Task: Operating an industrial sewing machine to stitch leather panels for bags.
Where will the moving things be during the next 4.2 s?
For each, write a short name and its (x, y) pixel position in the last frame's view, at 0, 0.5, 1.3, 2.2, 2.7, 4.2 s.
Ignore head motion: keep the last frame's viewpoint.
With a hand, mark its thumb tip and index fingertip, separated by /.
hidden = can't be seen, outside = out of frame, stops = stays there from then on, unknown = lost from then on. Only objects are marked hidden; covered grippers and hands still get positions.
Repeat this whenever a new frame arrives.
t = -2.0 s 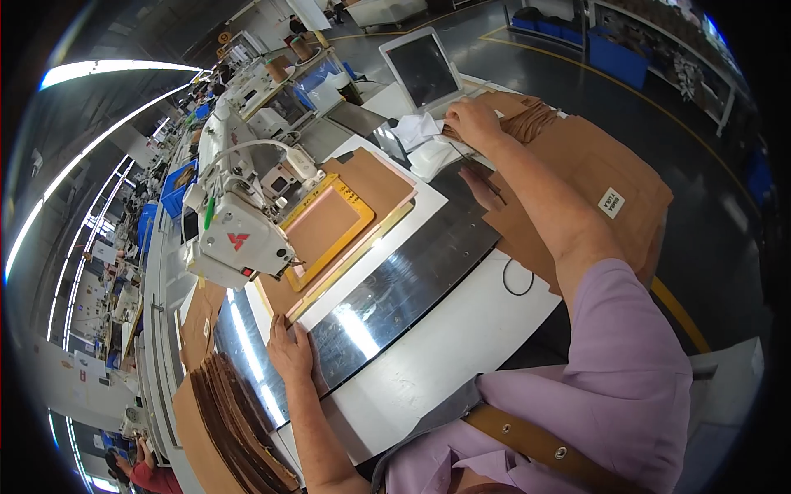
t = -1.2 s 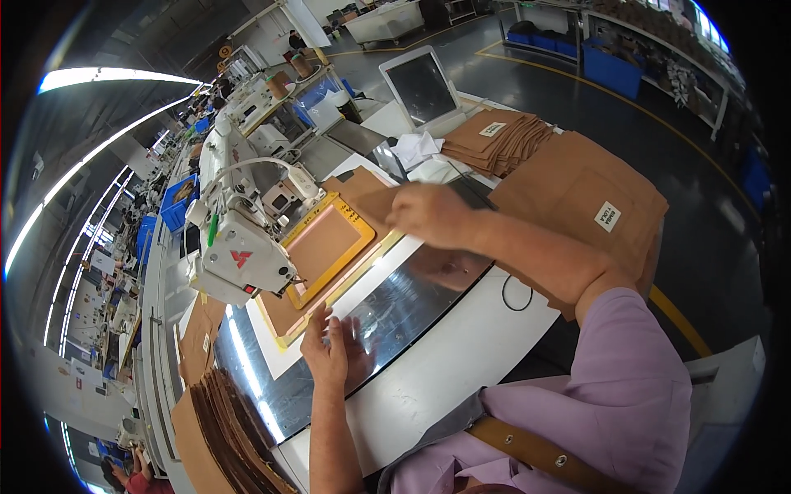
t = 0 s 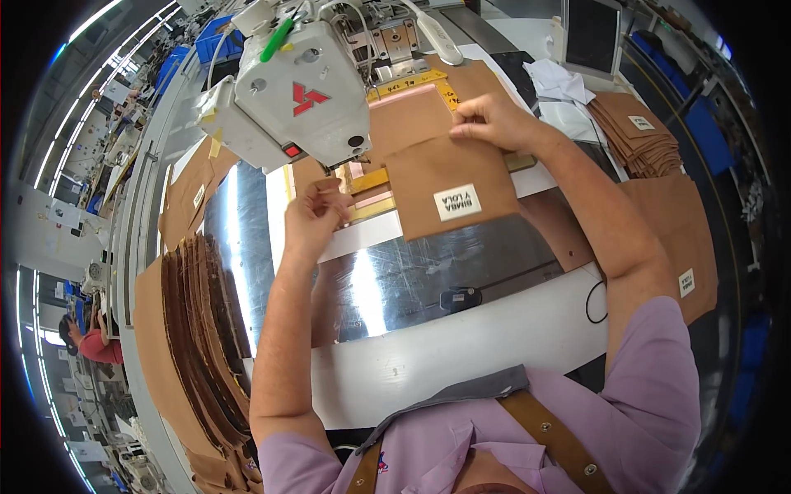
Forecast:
small brown pocket piece with white label: (450, 185) (431, 143) (403, 138) stops
large brown bag panel: (414, 123) (414, 123) (414, 123) (414, 123) (414, 123) (412, 151)
left hand: (346, 200)/(340, 184) (329, 112)/(348, 108) (298, 113)/(324, 109) (328, 115)/(321, 108) (341, 143)/(338, 131) (408, 208)/(385, 173)
right hand: (457, 138)/(461, 136) (418, 100)/(423, 99) (424, 105)/(433, 103) (425, 89)/(429, 88) (397, 121)/(413, 101) (375, 158)/(368, 121)

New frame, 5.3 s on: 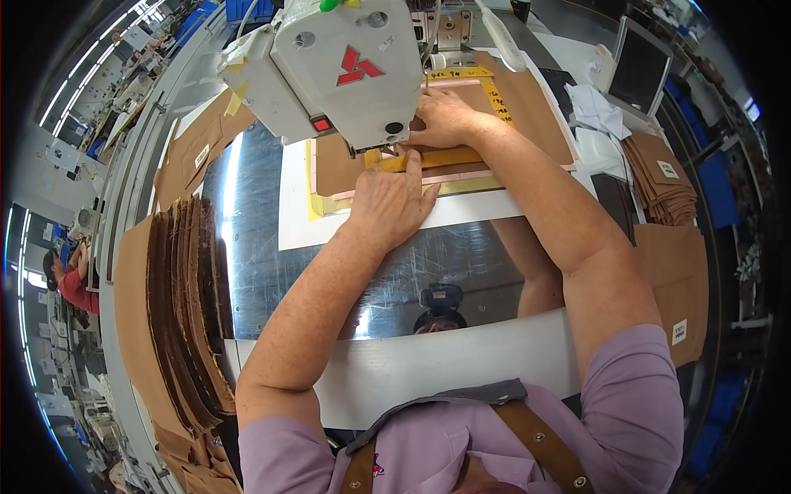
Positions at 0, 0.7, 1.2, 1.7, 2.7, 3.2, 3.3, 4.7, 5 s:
small brown pocket piece with white label: (435, 123) (436, 129) (443, 154) (447, 173) (449, 189) (445, 189) (444, 189) (384, 199) (370, 202)
large brown bag panel: (439, 138) (450, 141) (458, 163) (469, 186) (471, 208) (472, 207) (472, 208) (401, 217) (385, 221)
left hand: (436, 187)/(407, 153) (443, 194)/(407, 162) (427, 230)/(397, 192) (429, 259)/(404, 215) (432, 215)/(424, 174) (433, 217)/(422, 172) (432, 217)/(421, 173) (372, 218)/(340, 174) (363, 215)/(329, 174)
right hand: (399, 143)/(396, 105) (400, 147)/(396, 111) (407, 141)/(398, 127) (418, 165)/(405, 147) (466, 201)/(469, 164) (464, 199)/(472, 152) (466, 199)/(474, 151) (421, 210)/(434, 166) (403, 211)/(418, 169)

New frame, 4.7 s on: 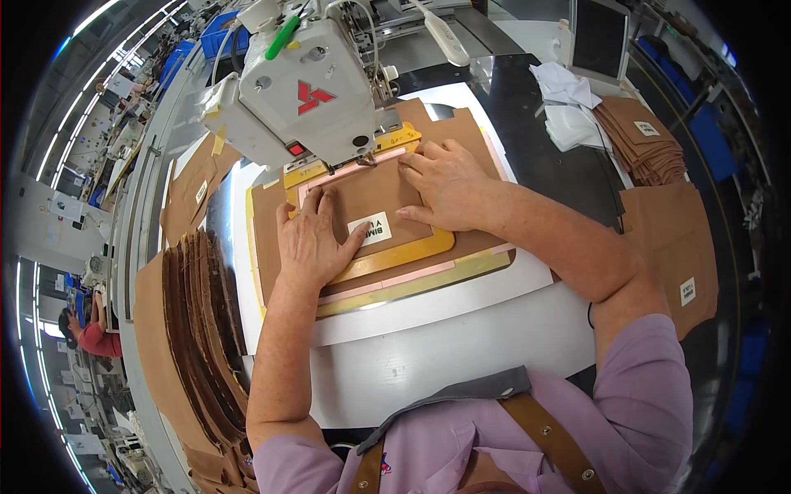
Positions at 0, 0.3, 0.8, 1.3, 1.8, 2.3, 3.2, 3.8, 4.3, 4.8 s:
small brown pocket piece with white label: (371, 207) (358, 212) (343, 219) (344, 219) (340, 220) (340, 217) (332, 192) (329, 174) (328, 168) (399, 129)
large brown bag panel: (373, 220) (363, 224) (350, 227) (352, 228) (348, 229) (348, 227) (343, 194) (340, 179) (339, 171) (334, 165)
left hand: (362, 226)/(328, 191) (353, 225)/(317, 192) (369, 203)/(369, 173) (374, 197)/(374, 167) (382, 200)/(378, 170) (382, 208)/(379, 174) (379, 225)/(379, 190) (381, 212)/(369, 177) (350, 248)/(322, 202) (330, 342)/(288, 310)
right hand: (406, 212)/(413, 169) (389, 216)/(398, 174) (379, 217)/(383, 176) (390, 210)/(391, 186) (405, 259)/(406, 247) (409, 253)/(409, 241) (404, 221)/(390, 201) (400, 191)/(388, 162) (394, 182)/(382, 157) (390, 180)/(381, 155)

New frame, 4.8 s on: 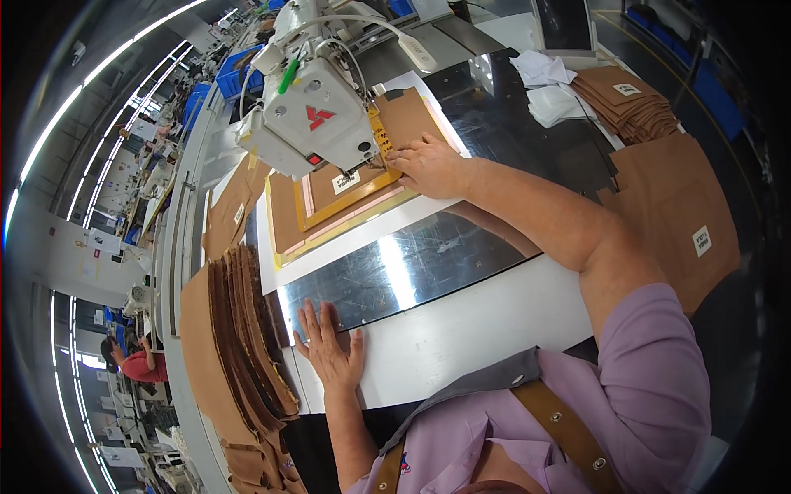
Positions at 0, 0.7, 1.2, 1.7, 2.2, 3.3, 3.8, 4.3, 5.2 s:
small brown pocket piece with white label: (344, 175) (344, 175) (344, 175) (439, 151) (696, 212) (693, 229) stops
large brown bag panel: (352, 177) (397, 150) (409, 146) (437, 156) (667, 207) (678, 219) stops
left hand: (360, 330)/(322, 304) (345, 312)/(329, 292) (340, 210)/(323, 202) (366, 230)/(359, 233) (614, 287)/(622, 282) (449, 253)/(440, 241) (429, 246)/(420, 236) (426, 243)/(419, 234) (438, 253)/(433, 241)
right hand: (401, 183)/(391, 162) (477, 129)/(487, 103) (488, 125)/(493, 105) (507, 109)/(515, 112) (747, 179)/(741, 167) (550, 100)/(556, 93) (538, 90)/(535, 86) (537, 89)/(536, 86) (553, 90)/(551, 87)

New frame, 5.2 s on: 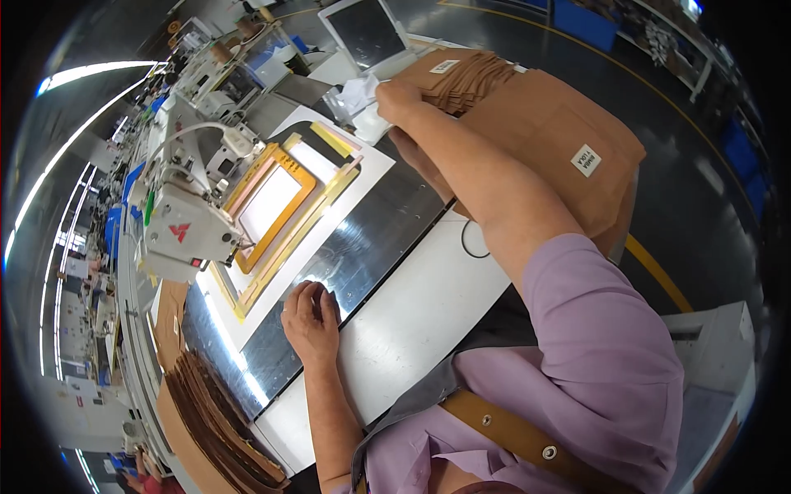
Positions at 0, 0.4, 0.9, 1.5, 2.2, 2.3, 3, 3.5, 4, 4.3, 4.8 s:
large plain brown bag panel: (185, 438) (185, 438) (185, 438) (185, 438) (185, 438) (185, 438) (185, 438) (185, 438) outside outside (215, 489)
thin translucent white strip: (374, 121) (342, 174) (297, 244) (296, 236) (295, 237) (296, 236) (302, 225) hidden hidden hidden hidden
left hand: (325, 295)/(316, 287) (324, 274)/(314, 266) (283, 255)/(279, 254) (319, 254)/(282, 238) (314, 257)/(278, 244) (313, 256)/(277, 244) (313, 239)/(282, 240) (297, 240)/(261, 248) (173, 373)/(174, 387) (179, 388)/(174, 399) (184, 397)/(176, 402)
right hand: (384, 105)/(383, 102) (348, 154)/(349, 152) (324, 247)/(312, 228) (318, 252)/(307, 215) (312, 242)/(308, 208) (313, 241)/(309, 207) (324, 223)/(320, 193) (337, 179)/(343, 149) unknown

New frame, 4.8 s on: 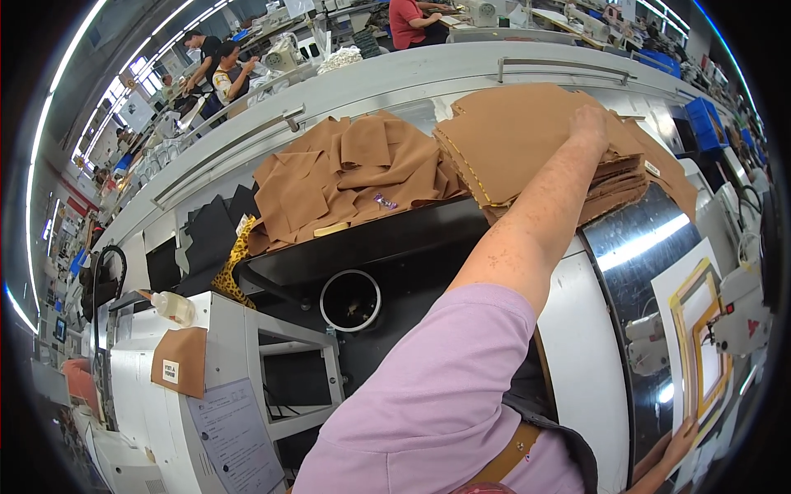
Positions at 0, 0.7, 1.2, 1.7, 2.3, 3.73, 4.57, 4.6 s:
large plain brown bag panel: (519, 136) (519, 133) (519, 126) (642, 195) (643, 385) (637, 409) (643, 409) (644, 409)
left hand: (604, 149)/(595, 130) (615, 147)/(600, 127) (590, 124)/(575, 119) (698, 226)/(696, 230) (610, 403)/(633, 385) (671, 310)/(662, 302) (678, 305)/(674, 297) (679, 303)/(676, 296)

